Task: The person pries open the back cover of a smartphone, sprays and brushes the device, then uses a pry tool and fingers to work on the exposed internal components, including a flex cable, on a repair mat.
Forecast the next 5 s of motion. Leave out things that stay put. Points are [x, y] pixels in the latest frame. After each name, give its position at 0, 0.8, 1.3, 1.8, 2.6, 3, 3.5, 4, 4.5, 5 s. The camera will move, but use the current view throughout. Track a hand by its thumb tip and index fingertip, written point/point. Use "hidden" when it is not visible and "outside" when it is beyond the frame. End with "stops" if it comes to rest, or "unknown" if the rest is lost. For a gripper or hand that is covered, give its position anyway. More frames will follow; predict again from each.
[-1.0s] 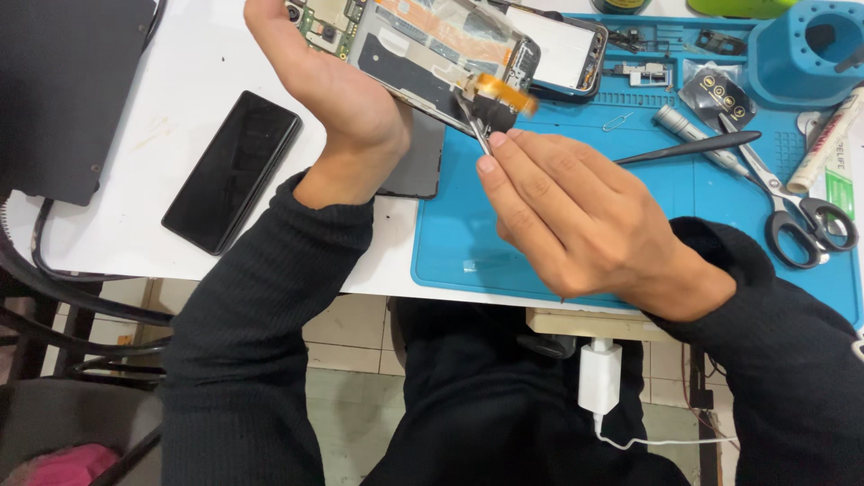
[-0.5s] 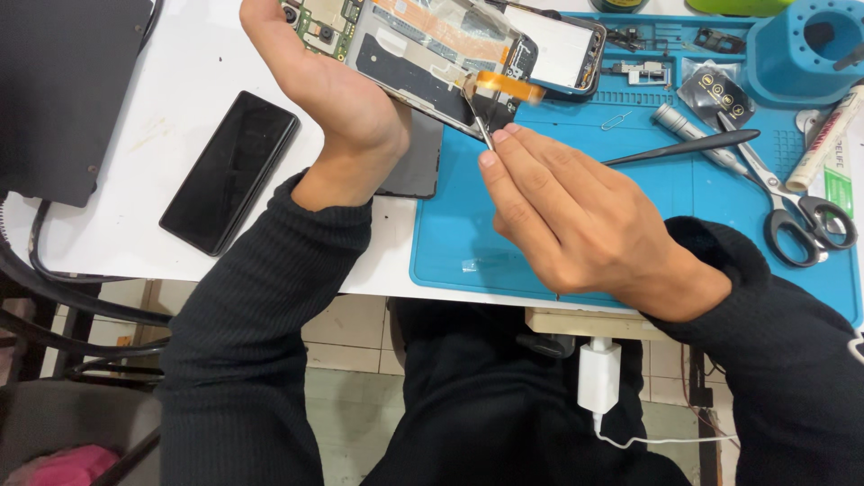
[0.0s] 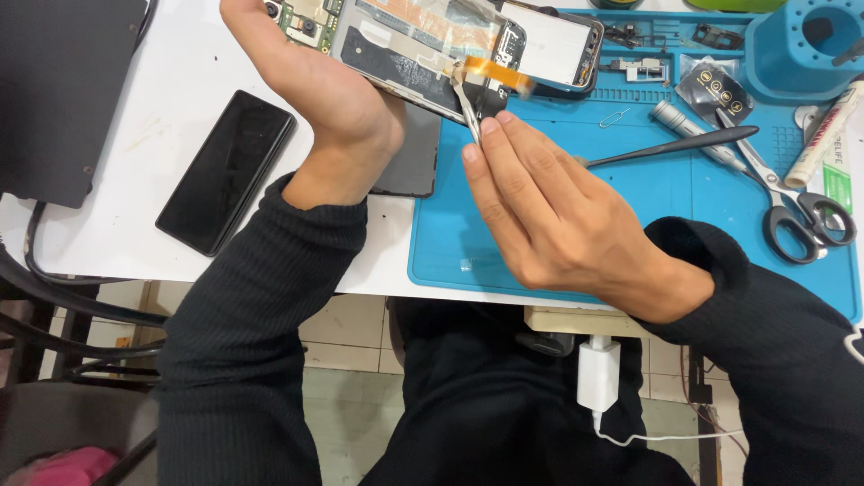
opened smartphone with exposed internals: [394, 40] [394, 38] [397, 36] [392, 35] [443, 66] [453, 69] [451, 69] [450, 67] [454, 70] [457, 75]
thin metal pry tool: [475, 131] [476, 129] [482, 117] [470, 122] [592, 165] [577, 162] [543, 201] [514, 205] [543, 175] [576, 147]
left hand: [255, 17]/outside [269, 23]/outside [291, 28]/outside [282, 8]/outside [343, 36]/[413, 2] [368, 30]/[434, 0] [369, 35]/outside [386, 38]/[435, 1] [393, 43]/outside [399, 42]/[458, 0]
right hand: [499, 166]/[479, 136] [494, 155]/[477, 129] [504, 152]/[488, 122] [498, 160]/[476, 131] [520, 123]/[532, 100] [506, 142]/[512, 120] [497, 145]/[504, 129] [497, 148]/[492, 135] [496, 151]/[501, 139] [504, 151]/[504, 136]

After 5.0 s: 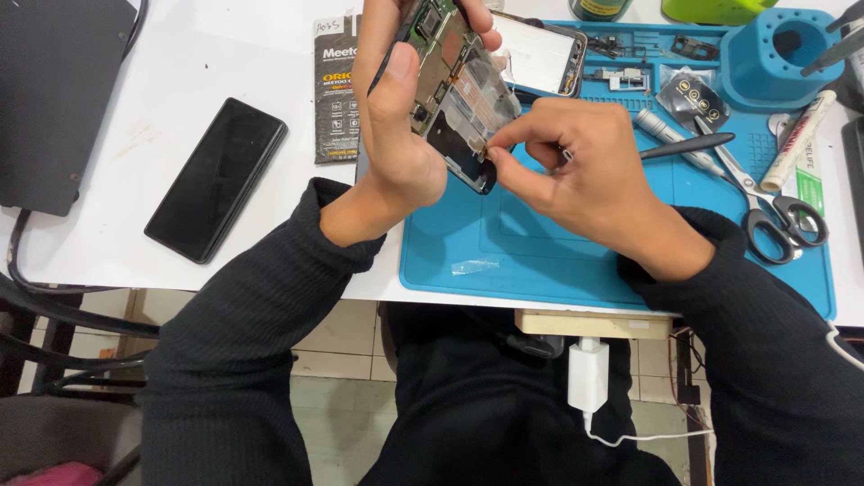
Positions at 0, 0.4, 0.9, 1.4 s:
thin metal pry tool: [567, 155] [541, 179] [510, 207] [542, 166]
left hand: [403, 59]/[457, 20] [404, 47]/[454, 31] [417, 47]/[465, 38] [425, 44]/[480, 36]
right hand: [499, 159]/[499, 145] [485, 170]/[489, 152] [482, 166]/[491, 157] [491, 172]/[493, 163]

